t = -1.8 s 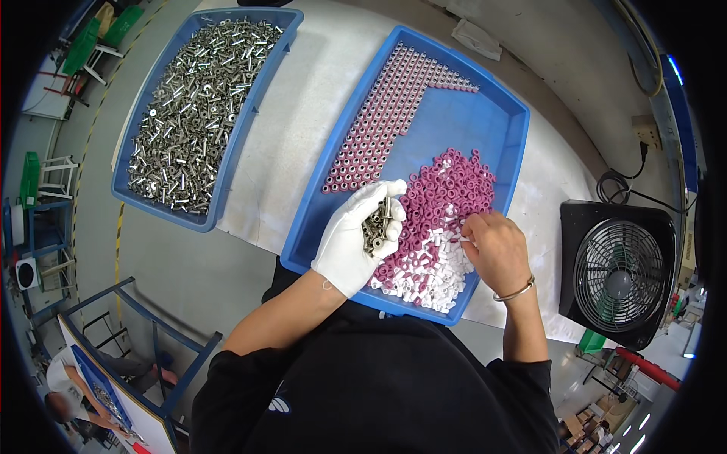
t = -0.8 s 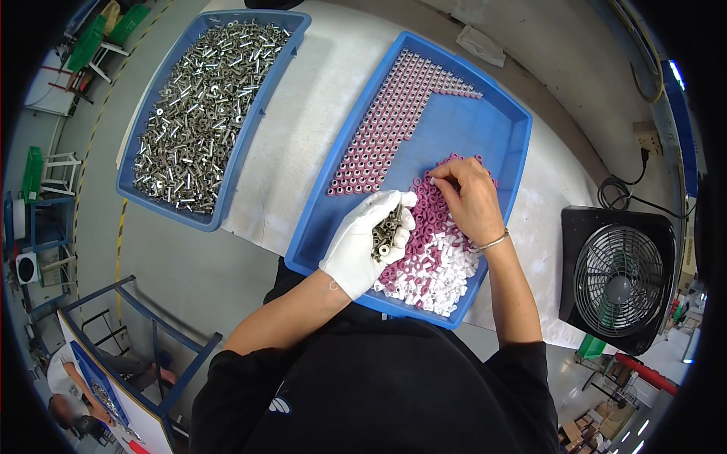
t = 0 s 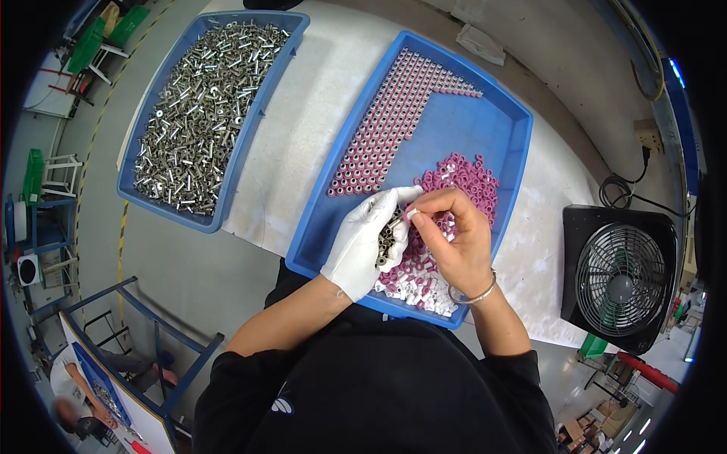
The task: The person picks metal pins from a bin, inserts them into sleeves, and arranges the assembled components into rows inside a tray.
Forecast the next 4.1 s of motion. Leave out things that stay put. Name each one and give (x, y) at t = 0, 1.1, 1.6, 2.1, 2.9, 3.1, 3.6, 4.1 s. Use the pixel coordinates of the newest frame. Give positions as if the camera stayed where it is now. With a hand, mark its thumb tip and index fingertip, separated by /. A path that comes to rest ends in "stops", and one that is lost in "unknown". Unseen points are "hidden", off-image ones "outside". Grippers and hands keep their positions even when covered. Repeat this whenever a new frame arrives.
handful of metal pins: (387, 237) (386, 239) (366, 223) (370, 225) (380, 235) (377, 225) (381, 237) (379, 233)
white sleeve: (412, 213) (408, 217) (416, 154) (411, 140) hidden hidden hidden hidden
white sleeve: hidden hidden hidden hidden (451, 221) (453, 222) (431, 177) (427, 177)
left hand: (392, 198)/(413, 190) (391, 195)/(412, 188) (365, 186)/(393, 182) (365, 184)/(396, 185) (377, 191)/(405, 189) (378, 187)/(405, 181) (389, 198)/(409, 192) (388, 194)/(404, 188)
right hand: (414, 217)/(418, 214) (408, 227)/(410, 218) (427, 159)/(427, 155) (422, 151)/(422, 145) (458, 225)/(456, 221) (459, 223)/(456, 217) (442, 182)/(442, 177) (436, 179)/(433, 176)

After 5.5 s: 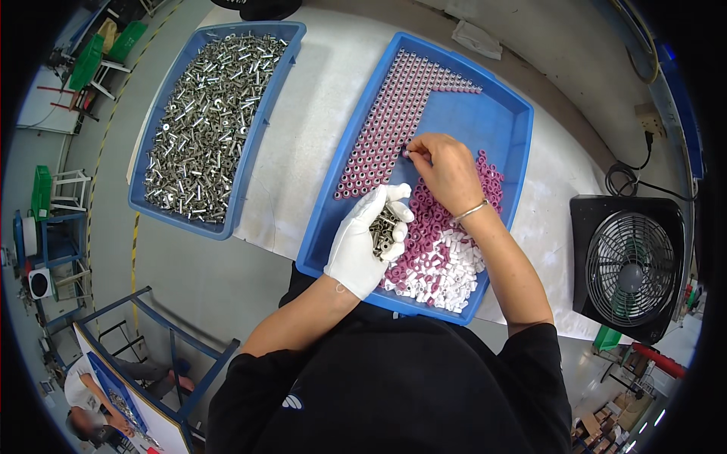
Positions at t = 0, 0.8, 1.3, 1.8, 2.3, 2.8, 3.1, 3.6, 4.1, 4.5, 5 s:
handful of metal pins: (383, 232) (388, 235) (385, 234) (365, 229) (368, 224) (361, 234) (365, 221) (333, 216) (354, 228) (362, 231) (371, 234)
white sleeve: hidden (455, 236) (441, 209) hidden hidden hidden hidden hidden (405, 160) (401, 159) hidden
left hand: (376, 192)/(401, 189) (389, 195)/(409, 194) (388, 197)/(405, 194) (364, 195)/(375, 192) (341, 147)/(359, 147) (323, 146)/(347, 149) (336, 143)/(362, 149) (314, 170)/(342, 182) (346, 186)/(377, 186) (357, 192)/(387, 188) (377, 199)/(392, 190)
right hand: (415, 156)/(414, 150) (463, 232)/(463, 231) (448, 215)/(447, 213) (405, 178)/(404, 178) (396, 207)/(398, 204) (373, 217)/(375, 208) (386, 201)/(388, 198) (425, 181)/(424, 176) (412, 163)/(411, 160) (408, 161)/(410, 158) (467, 224)/(467, 219)

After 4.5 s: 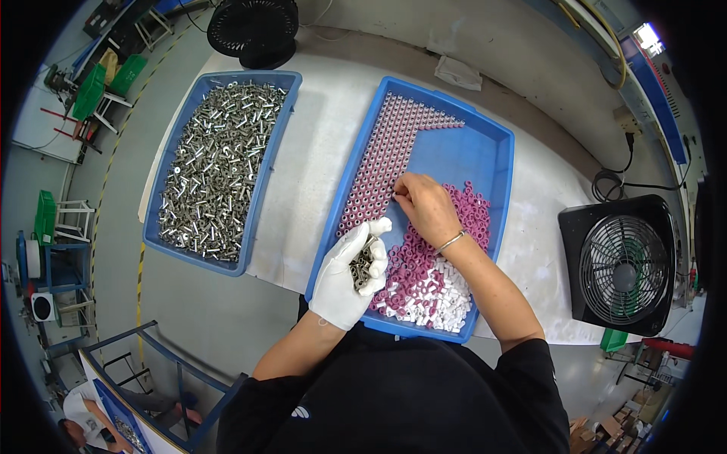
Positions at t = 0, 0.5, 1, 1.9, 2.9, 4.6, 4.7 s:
handful of metal pins: (362, 263) (370, 266) (384, 270) (390, 270) (369, 263) (378, 266) (379, 266)
white sleeve: hidden hidden (445, 249) (433, 236) (397, 204) hidden hidden
left hand: (356, 229)/(382, 224) (374, 234)/(387, 225) (388, 240)/(397, 237) (395, 239)/(393, 245) (355, 228)/(383, 226) (374, 231)/(396, 226) (375, 231)/(397, 226)
right hand: (401, 197)/(402, 194) (458, 250)/(458, 245) (450, 255)/(451, 249) (439, 242)/(439, 239) (405, 207)/(404, 204) (430, 205)/(430, 204) (430, 205)/(430, 204)

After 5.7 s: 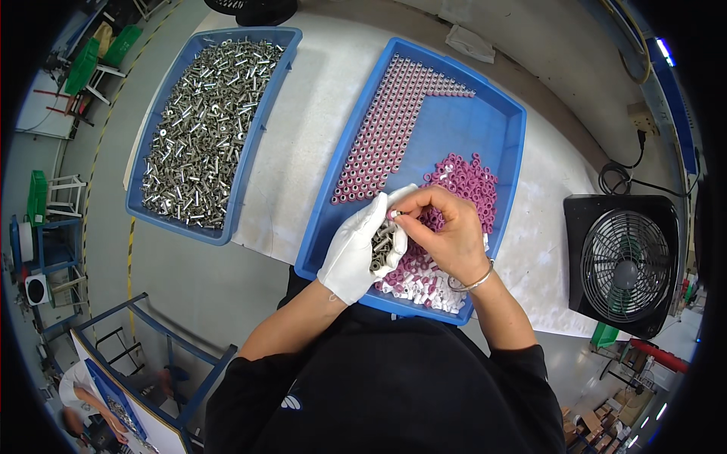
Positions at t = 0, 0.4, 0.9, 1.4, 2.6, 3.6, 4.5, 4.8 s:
handful of metal pins: (382, 245) (346, 225) (350, 229) (364, 233) (383, 244) (381, 248) (352, 230) (361, 231)
white sleeve: (395, 213) (398, 180) hidden hidden hidden hidden hidden hidden
white sleeve: hidden hidden hidden hidden (445, 203) (394, 226) hidden hidden
left hand: (382, 204)/(405, 191) (335, 183)/(368, 173) (336, 188)/(366, 181) (359, 192)/(383, 186) (389, 204)/(396, 209) (373, 206)/(384, 215) (339, 192)/(370, 181) (353, 192)/(386, 183)
right hand: (401, 221)/(403, 214) (408, 184)/(407, 179) (429, 194)/(431, 192) (457, 239)/(459, 240) (454, 213)/(454, 206) (407, 228)/(403, 221) (438, 208)/(438, 203) (456, 252)/(457, 248)

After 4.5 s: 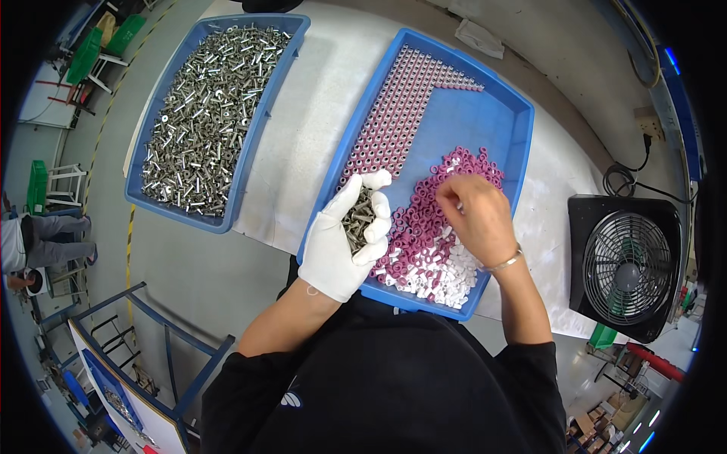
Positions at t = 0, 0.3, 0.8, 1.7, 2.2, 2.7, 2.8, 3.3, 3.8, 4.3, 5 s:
handful of metal pins: (358, 220) (368, 221) (372, 223) (387, 233) (386, 230) (335, 205) (338, 209) (358, 171) (431, 164) (426, 174) (429, 187)
white sleeve: hidden (453, 249) (436, 198) (401, 215) (394, 211) (396, 186) (392, 184) hidden hidden hidden hidden
white sleeve: hidden hidden hidden hidden hidden hidden hidden hidden (477, 237) (465, 156) (447, 166)
left hand: (346, 180)/(378, 171) (360, 181)/(395, 173) (369, 182)/(397, 166) (397, 196)/(403, 192) (383, 184)/(402, 192) (319, 164)/(350, 163) (323, 167)/(352, 167) (345, 125)/(382, 120) (427, 124)/(450, 127) (425, 137)/(442, 142) (437, 145)/(445, 153)
right hand: (444, 201)/(445, 196) (461, 247)/(462, 243) (444, 207)/(441, 201) (407, 223)/(408, 217) (403, 217)/(399, 212) (406, 188)/(406, 185) (402, 187)/(402, 182) (478, 192)/(482, 184) (487, 233)/(487, 224) (473, 159)/(471, 154) (454, 174)/(456, 165)

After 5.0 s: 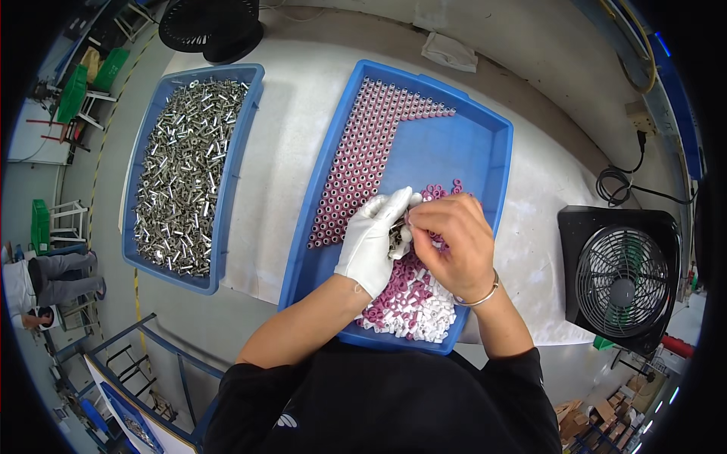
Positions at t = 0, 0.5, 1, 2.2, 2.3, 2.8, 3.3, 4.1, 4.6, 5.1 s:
white sleeve: (408, 218) (414, 148) (402, 123) hidden hidden hidden hidden hidden hidden hidden
clump of white sleeves: hidden hidden hidden hidden (437, 304) (436, 295) (449, 269) stops
white sleeve: hidden hidden hidden hidden hidden hidden hidden hidden (454, 258) (451, 202)
left hand: (401, 191)/(412, 196) (386, 186)/(405, 187) (386, 191)/(406, 187) (393, 193)/(420, 187) (392, 193)/(418, 187) (394, 195)/(420, 188) (395, 197)/(421, 187) (392, 190)/(413, 185) (390, 188)/(418, 188) (384, 186)/(409, 192)
right hand: (418, 224)/(416, 218) (420, 158)/(419, 152) (410, 124)/(409, 118) (453, 270)/(456, 266) (445, 291)/(449, 287) (433, 308)/(437, 306) (423, 333)/(421, 330) (436, 316)/(435, 316) (462, 267)/(458, 263) (456, 216)/(454, 208)

